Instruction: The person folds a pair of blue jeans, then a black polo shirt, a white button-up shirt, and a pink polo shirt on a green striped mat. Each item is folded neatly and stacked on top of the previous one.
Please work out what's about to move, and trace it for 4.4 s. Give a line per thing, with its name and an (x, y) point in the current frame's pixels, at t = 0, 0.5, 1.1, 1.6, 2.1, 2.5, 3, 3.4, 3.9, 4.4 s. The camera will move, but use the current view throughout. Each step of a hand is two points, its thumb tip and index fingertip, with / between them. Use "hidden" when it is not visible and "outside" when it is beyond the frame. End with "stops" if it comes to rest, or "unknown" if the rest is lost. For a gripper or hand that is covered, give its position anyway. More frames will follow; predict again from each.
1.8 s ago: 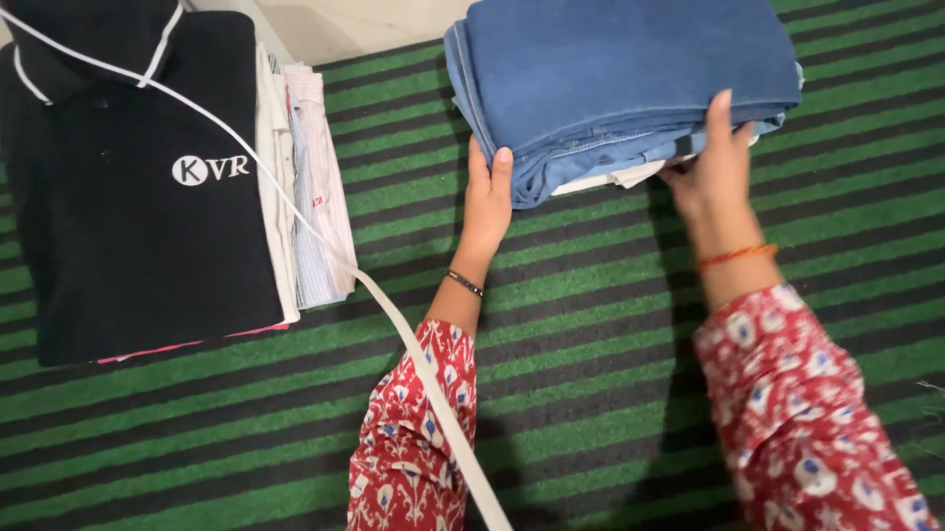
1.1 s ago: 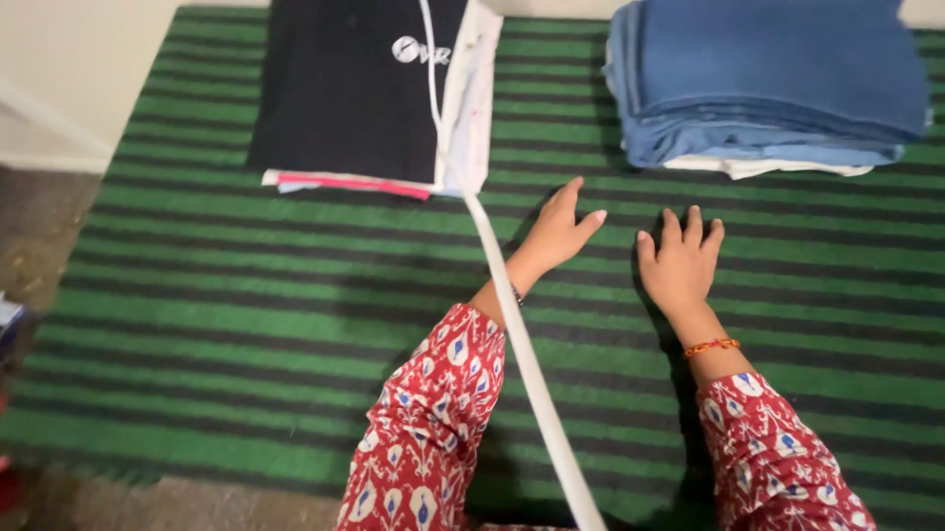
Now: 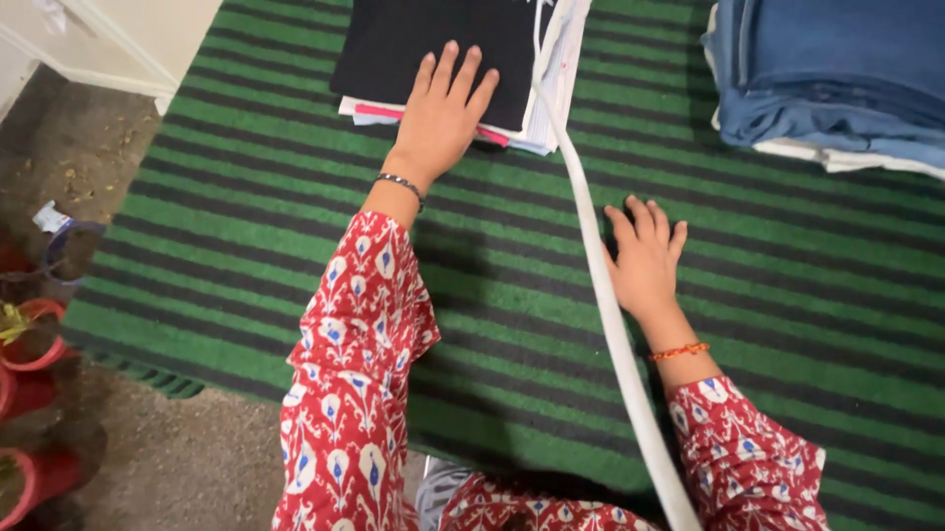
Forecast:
black KVR polo shirt: (436, 37) (447, 24) (528, 82) (598, 196) (721, 291) (763, 300) stops
white button-up shirt: (369, 106) (528, 67) (577, 186) (501, 252) (577, 341) (549, 326) stops
white polka-dot shirt: hidden hidden hidden hidden (524, 296) (540, 317) stops
pink polo shirt: (387, 114) (498, 84) (532, 198) (640, 329) (595, 296) (557, 268) stops
shirt stack with checked shirt on top: (558, 81) (558, 81) (558, 81) (558, 81) (558, 81) (558, 81) (558, 81) (558, 81) (489, 58) (536, 68)
left hand: (468, 110)/(493, 66) (484, 84)/(484, 44) (483, 173)/(486, 163) (488, 165)/(532, 154) (549, 225)/(578, 220) (515, 218)/(507, 186) (454, 124)/(492, 83) (464, 115)/(483, 88) (512, 106)/(520, 88) (610, 119)/(593, 85)
right hand: (594, 243)/(610, 210) (594, 250)/(611, 218) (567, 159)/(553, 148) (704, 238)/(672, 224) (859, 308)/(821, 307) (850, 262)/(890, 249) (573, 166)/(576, 132) (558, 187)/(560, 175) (579, 160)/(569, 154) (653, 130)/(600, 130)

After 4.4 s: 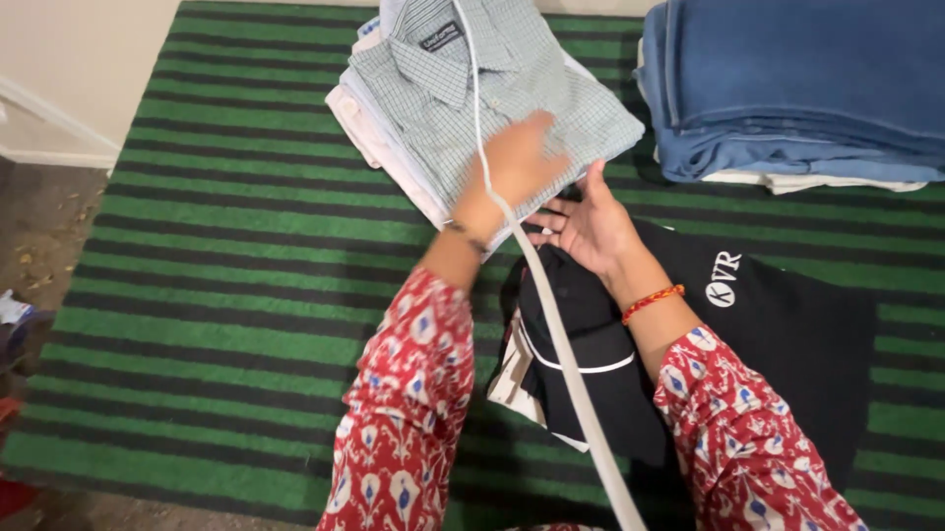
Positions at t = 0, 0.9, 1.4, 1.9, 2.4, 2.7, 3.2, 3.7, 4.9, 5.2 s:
shirt stack with checked shirt on top: (484, 115) (479, 95) (494, 95) (487, 83) (492, 67) (472, 57) (484, 64) (514, 72) (594, 172) (594, 172)
left hand: (560, 157)/(540, 126) (402, 115)/(420, 123) (423, 121)/(413, 106) (428, 134)/(395, 106) (469, 156)/(429, 142) (394, 120)/(385, 104) (395, 116)/(386, 107) (428, 136)/(404, 128) (459, 134)/(446, 99) (461, 140)/(412, 108)
right hand: (601, 164)/(553, 166) (539, 176)/(548, 144) (593, 177)/(585, 163) (595, 145)/(577, 130) (622, 92)/(613, 91) (611, 109)/(600, 96) (613, 144)/(611, 125) (635, 149)/(634, 124) (611, 144)/(640, 97) (633, 178)/(636, 149)

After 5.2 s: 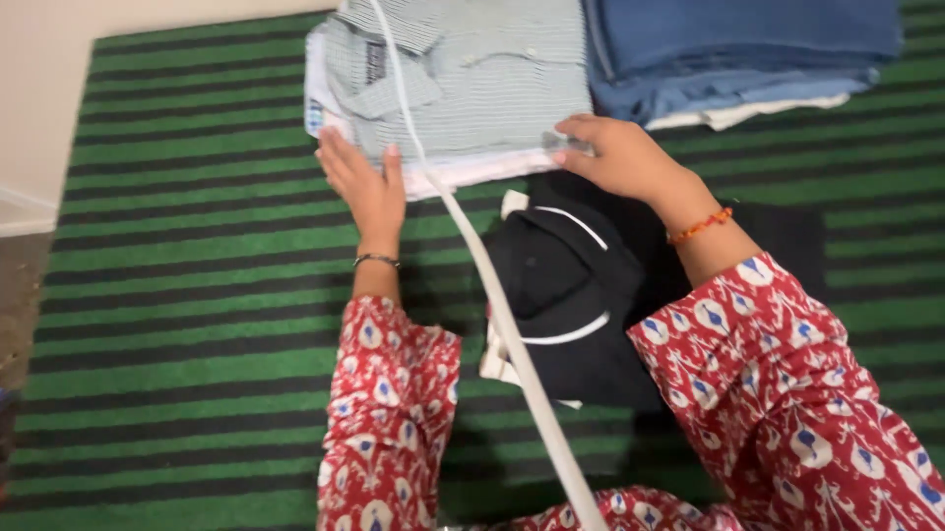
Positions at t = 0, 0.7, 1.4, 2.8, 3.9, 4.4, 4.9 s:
black KVR polo shirt: (628, 288) (628, 288) (668, 256) (713, 269) (680, 282) (588, 213) (440, 50)
left hand: (393, 150)/(337, 126) (521, 226)/(499, 205) (525, 218)/(503, 193) (538, 285)/(573, 261) (538, 259)/(545, 223) (425, 185)/(432, 152) (317, 62)/(319, 29)
right hand: (566, 160)/(565, 131) (738, 231)/(766, 206) (758, 243)/(780, 216) (859, 208)/(838, 187) (802, 281)/(786, 205) (722, 180)/(701, 94) (581, 33)/outside

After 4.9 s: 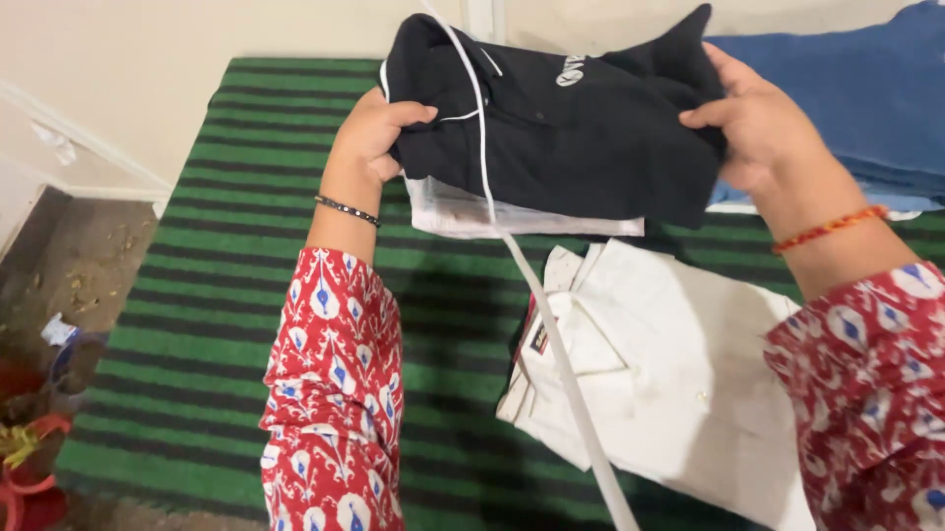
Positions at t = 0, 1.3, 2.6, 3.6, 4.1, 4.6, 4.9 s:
black KVR polo shirt: (554, 130) (531, 113) (528, 105) stops
white button-up shirt: (672, 376) (672, 376) (672, 376) (672, 376) (672, 376) (672, 376) (664, 302)
left hand: (429, 112)/(436, 83) (418, 81)/(414, 64) (497, 159)/(482, 113) (527, 187)/(529, 171) (578, 256)/(568, 227) (686, 429)/(689, 380) (697, 401)/(702, 384)
right hand: (685, 120)/(677, 40) (636, 114)/(642, 77) (578, 201)/(596, 124) (615, 179)/(614, 146) (651, 243)/(655, 215) (785, 312)/(797, 299) (797, 315)/(824, 299)

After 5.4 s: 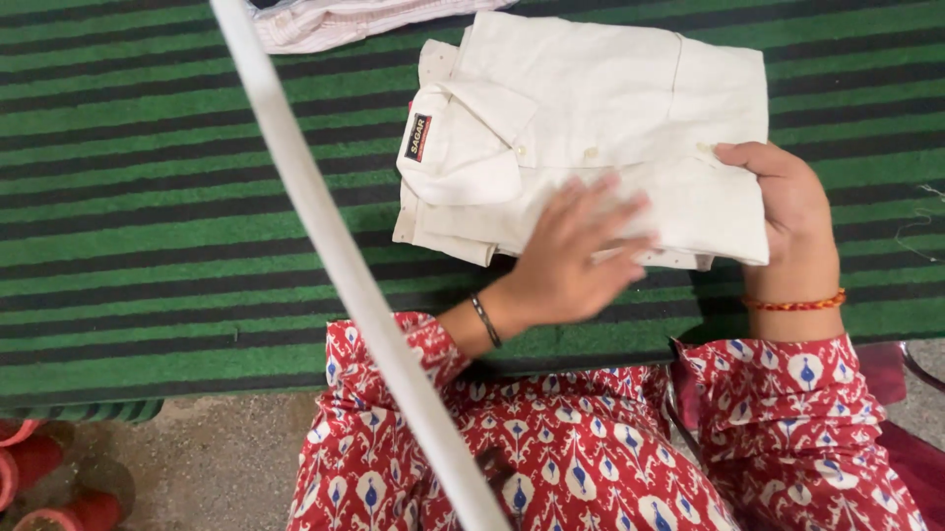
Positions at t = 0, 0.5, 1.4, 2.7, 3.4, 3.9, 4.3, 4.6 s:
white button-up shirt: (591, 140) (600, 125) (617, 164) outside outside outside outside outside
left hand: (642, 269)/(658, 247) (583, 178)/(620, 163) (469, 106)/(495, 94) outside outside outside outside outside
right hand: (727, 146)/(693, 137) (748, 176)/(753, 132) (742, 202)/(737, 148) outside outside outside outside outside

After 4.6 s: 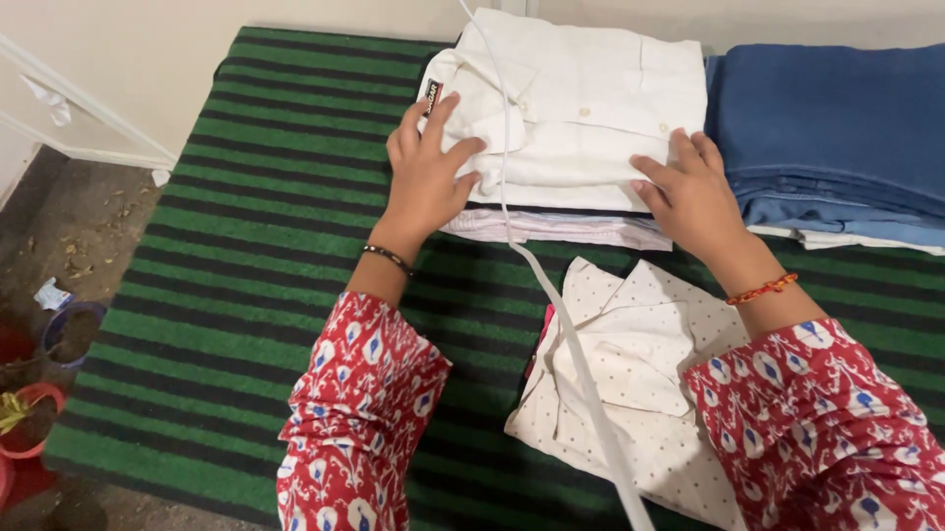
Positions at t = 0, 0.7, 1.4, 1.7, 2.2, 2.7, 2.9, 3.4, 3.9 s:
white polka-dot shirt: (650, 386) (650, 386) (650, 386) (650, 386) (650, 386) (650, 386) (707, 360) (719, 369) (759, 399)
left hand: (476, 178)/(482, 151) (485, 149)/(480, 147) (489, 187)/(494, 149) (537, 232)/(538, 205) (592, 350)/(597, 300) (614, 335)/(601, 322) (614, 302)/(615, 275) (622, 291)/(609, 272) (754, 527)/(764, 500)
right hand: (637, 187)/(633, 160) (660, 200)/(633, 157) (648, 208)/(646, 164) (659, 236)/(656, 208) (751, 314)/(756, 296) (812, 359)/(838, 343) (814, 366)/(821, 356) (811, 368)/(819, 371) (830, 392)/(823, 352)

